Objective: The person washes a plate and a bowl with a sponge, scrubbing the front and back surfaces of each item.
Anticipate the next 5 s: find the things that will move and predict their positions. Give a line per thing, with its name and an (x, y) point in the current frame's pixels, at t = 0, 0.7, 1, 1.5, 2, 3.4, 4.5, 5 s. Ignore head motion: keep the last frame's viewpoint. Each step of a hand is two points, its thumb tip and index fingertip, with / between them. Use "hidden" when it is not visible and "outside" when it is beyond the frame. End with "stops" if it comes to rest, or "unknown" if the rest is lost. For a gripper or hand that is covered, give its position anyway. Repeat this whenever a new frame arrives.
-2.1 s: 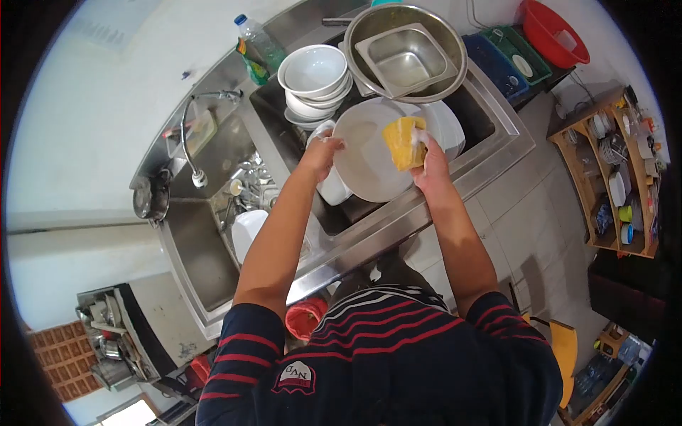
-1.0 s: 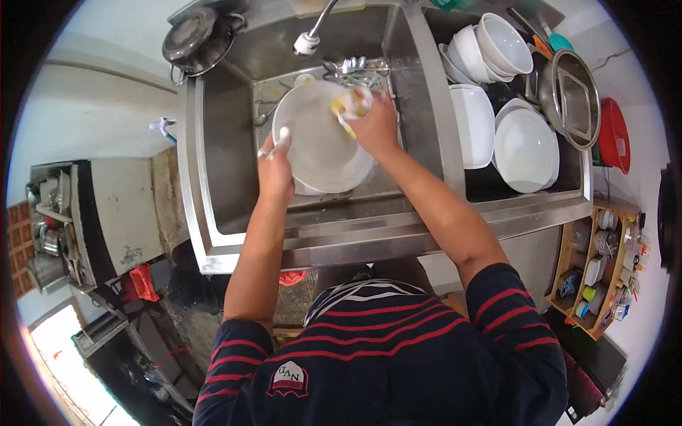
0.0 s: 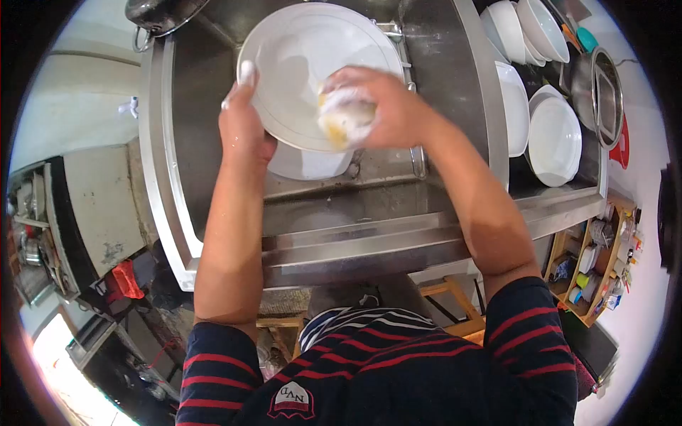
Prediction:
white round deep plate: (318, 77) (353, 103) (296, 70) (351, 97) (344, 79) (366, 110) (367, 69) (353, 113)
yellow soapy sponge: (343, 117) (345, 71) (320, 92) (369, 37) (311, 112) (338, 57) (460, 17) (370, 46)
left hand: (256, 69)/(270, 64) (288, 75)/(296, 68) (234, 67)/(241, 59) (282, 66)/(297, 63) (253, 54)/(285, 48) (298, 64)/(315, 72) (271, 68)/(286, 60) (330, 88)/(331, 76)
right hand: (348, 128)/(330, 99) (349, 89)/(342, 46) (321, 108)/(331, 75) (369, 52)/(367, 25) (322, 134)/(306, 92) (353, 66)/(350, 32) (450, 43)/(421, 24) (372, 48)/(374, 21)

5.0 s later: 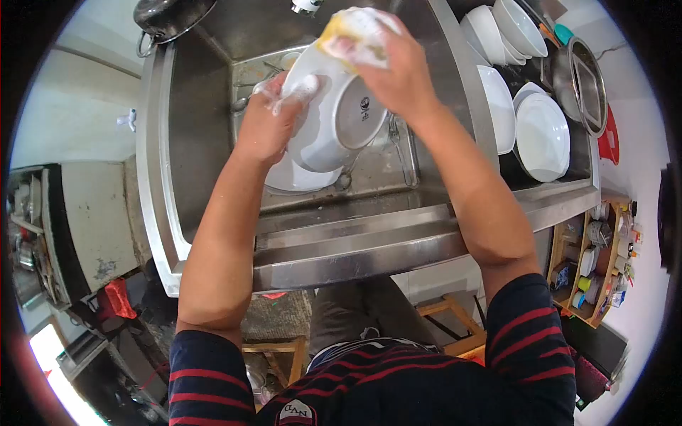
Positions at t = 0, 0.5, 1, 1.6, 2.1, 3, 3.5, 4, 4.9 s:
white round deep plate: (339, 106) (302, 78) (317, 84) (347, 104) (332, 89) (282, 77) (323, 124) (286, 96) (282, 92)
yellow soapy sponge: (352, 38) (353, 44) (361, 51) (377, 34) (386, 46) (338, 52) (317, 58) (281, 126) (327, 85)
left hand: (317, 81)/(318, 74) (244, 55)/(256, 50) (272, 58)/(283, 57) (334, 91)/(331, 88) (310, 83)/(311, 74) (221, 68)/(231, 61) (268, 56)/(278, 81) (235, 71)/(245, 69) (217, 66)/(225, 61)
right hand: (353, 40)/(354, 17) (347, 56)/(355, 24) (352, 58)/(360, 27) (377, 41)/(376, 32) (382, 42)/(382, 32) (334, 68)/(338, 34) (318, 74)/(306, 47) (302, 151)/(287, 134) (332, 107)/(317, 76)

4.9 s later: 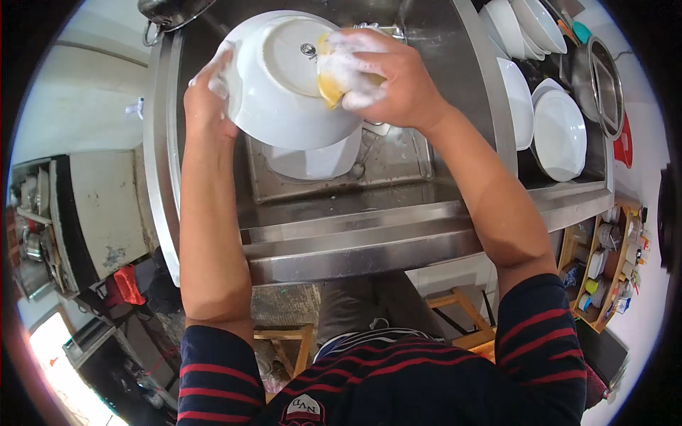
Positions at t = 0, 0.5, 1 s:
white round deep plate: (295, 79) (310, 90) (276, 66)
yellow soapy sponge: (343, 72) (350, 53) (313, 82)
left hand: (225, 52)/(234, 48) (258, 49)/(257, 48) (208, 58)/(219, 49)
right hand: (348, 95)/(332, 63) (347, 65)/(350, 33) (322, 103)/(314, 64)

